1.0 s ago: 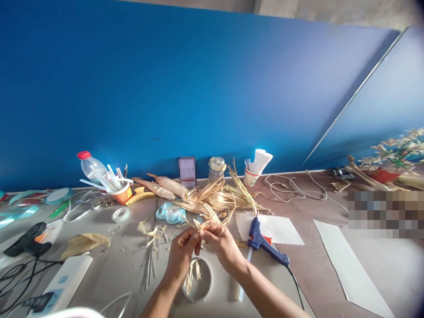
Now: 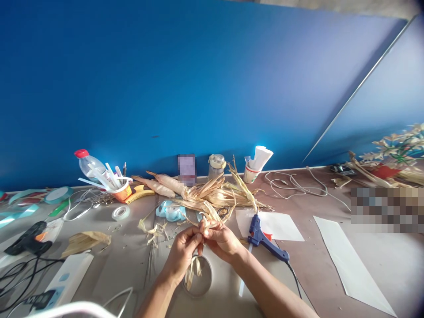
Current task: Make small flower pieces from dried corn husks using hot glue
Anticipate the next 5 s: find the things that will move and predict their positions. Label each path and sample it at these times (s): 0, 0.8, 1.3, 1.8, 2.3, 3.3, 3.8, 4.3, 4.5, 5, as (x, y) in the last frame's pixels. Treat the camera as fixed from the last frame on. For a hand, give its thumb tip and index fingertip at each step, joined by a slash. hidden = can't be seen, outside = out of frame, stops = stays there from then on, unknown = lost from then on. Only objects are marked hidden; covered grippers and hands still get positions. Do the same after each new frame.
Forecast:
small corn husk flower on a thin stem: (203, 228) (200, 223) (202, 224) (201, 221) (192, 223) (199, 228) (197, 227) (200, 227) (199, 225) (193, 223)
left hand: (203, 234)/(205, 240) (199, 229)/(202, 232) (201, 231)/(204, 239) (201, 230)/(205, 236) (190, 224)/(193, 224) (192, 226)/(195, 224) (190, 224)/(189, 221) (194, 226)/(193, 225) (199, 228)/(198, 228) (191, 225)/(185, 218)
right hand: (205, 234)/(204, 236) (201, 228)/(201, 230) (201, 228)/(203, 232) (202, 226)/(203, 231) (197, 238)/(188, 229) (206, 223)/(210, 229) (219, 213)/(224, 223) unknown

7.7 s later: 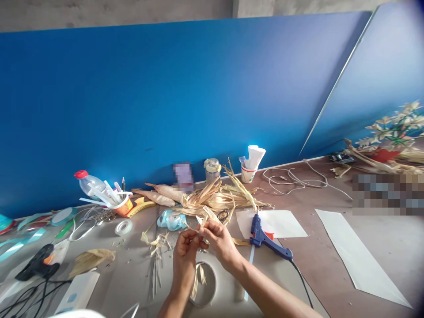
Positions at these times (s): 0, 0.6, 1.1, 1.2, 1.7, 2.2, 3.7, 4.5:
small corn husk flower on a thin stem: (197, 230) (196, 231) (190, 234) (189, 233) (190, 235) (192, 231) (195, 231) (186, 227)
left hand: (198, 236)/(197, 234) (196, 238)/(199, 236) (191, 236)/(191, 235) (191, 236)/(193, 236) (193, 234)/(195, 237) (192, 234)/(194, 230) (195, 234)/(199, 228) (186, 230)/(190, 233)
right hand: (202, 227)/(202, 234) (198, 236)/(201, 248) (192, 246)/(195, 251) (192, 245)/(196, 250) (191, 243)/(196, 248) (194, 238)/(199, 248) (197, 236)/(199, 246) (207, 220)/(208, 226)

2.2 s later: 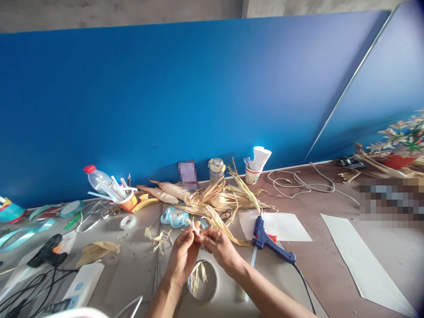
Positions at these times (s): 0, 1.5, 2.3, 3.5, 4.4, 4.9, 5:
left hand: (195, 232)/(197, 228) (198, 232)/(202, 227) (189, 227)/(193, 231) (189, 228)/(192, 229) (197, 231)/(201, 237) stops
right hand: (198, 235)/(201, 245) (200, 234)/(201, 243) (211, 218)/(211, 224) (207, 199)/(204, 202) (203, 236)/(200, 232) (216, 227)/(210, 227) (229, 225)/(220, 227)

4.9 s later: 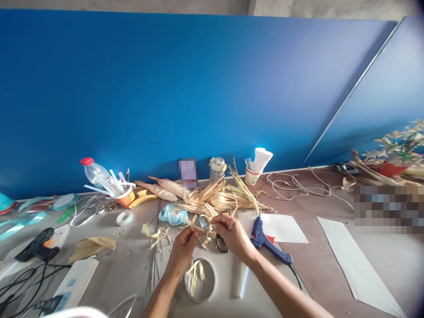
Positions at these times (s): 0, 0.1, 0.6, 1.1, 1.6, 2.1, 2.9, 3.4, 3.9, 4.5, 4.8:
small corn husk flower on a thin stem: (196, 226) (197, 227) (193, 225) (189, 226) (187, 227) (186, 227) (193, 228) (186, 228) (183, 226) (189, 226) (191, 229)
long dried corn husk leaf: (211, 212) (211, 212) (217, 220) (209, 212) (203, 224) (206, 218) (213, 216) (216, 215) (222, 213) (230, 209) (232, 210)
left hand: (199, 232)/(201, 238) (198, 233)/(201, 237) (197, 231)/(199, 233) (193, 227)/(195, 228) (195, 229)/(195, 229) (191, 224)/(190, 235) (191, 227)/(196, 231) (196, 228)/(194, 237) (194, 228)/(192, 231) (191, 228)/(199, 233) (199, 232)/(202, 223)
right hand: (216, 225)/(210, 226) (229, 224)/(220, 226) (220, 228)/(221, 222) (222, 220)/(218, 221) (215, 226)/(211, 225) (220, 209)/(214, 197) (215, 218)/(217, 220) (216, 222)/(210, 221) (213, 224)/(214, 227) (217, 215)/(218, 219) (217, 216)/(216, 222)

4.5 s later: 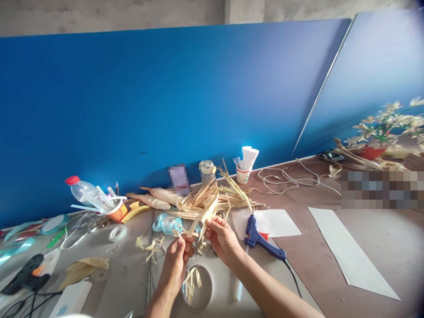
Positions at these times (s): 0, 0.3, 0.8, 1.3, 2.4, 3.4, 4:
long dried corn husk leaf: (206, 216) (208, 216) (198, 224) (200, 224) (197, 225) stops
left hand: (182, 237)/(192, 240) (190, 240)/(195, 229) (186, 235)/(186, 239) (187, 235)/(188, 238) (182, 234)/(186, 235) stops
right hand: (208, 219)/(209, 223) (207, 221)/(208, 226) (210, 233)/(210, 232) (266, 241)/(263, 243) (219, 246)/(211, 224) (192, 190)/(185, 182) (227, 231)/(221, 232)

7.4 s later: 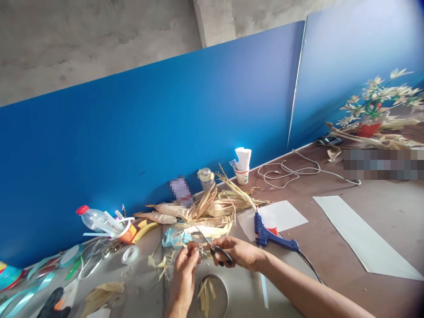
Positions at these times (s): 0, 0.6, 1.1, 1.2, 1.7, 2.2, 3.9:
right hand: (216, 259)/(209, 255) (217, 263)/(207, 258) (216, 268)/(206, 260) (216, 266)/(206, 260) (214, 261)/(205, 257) (215, 265)/(206, 260) (214, 250)/(208, 249)

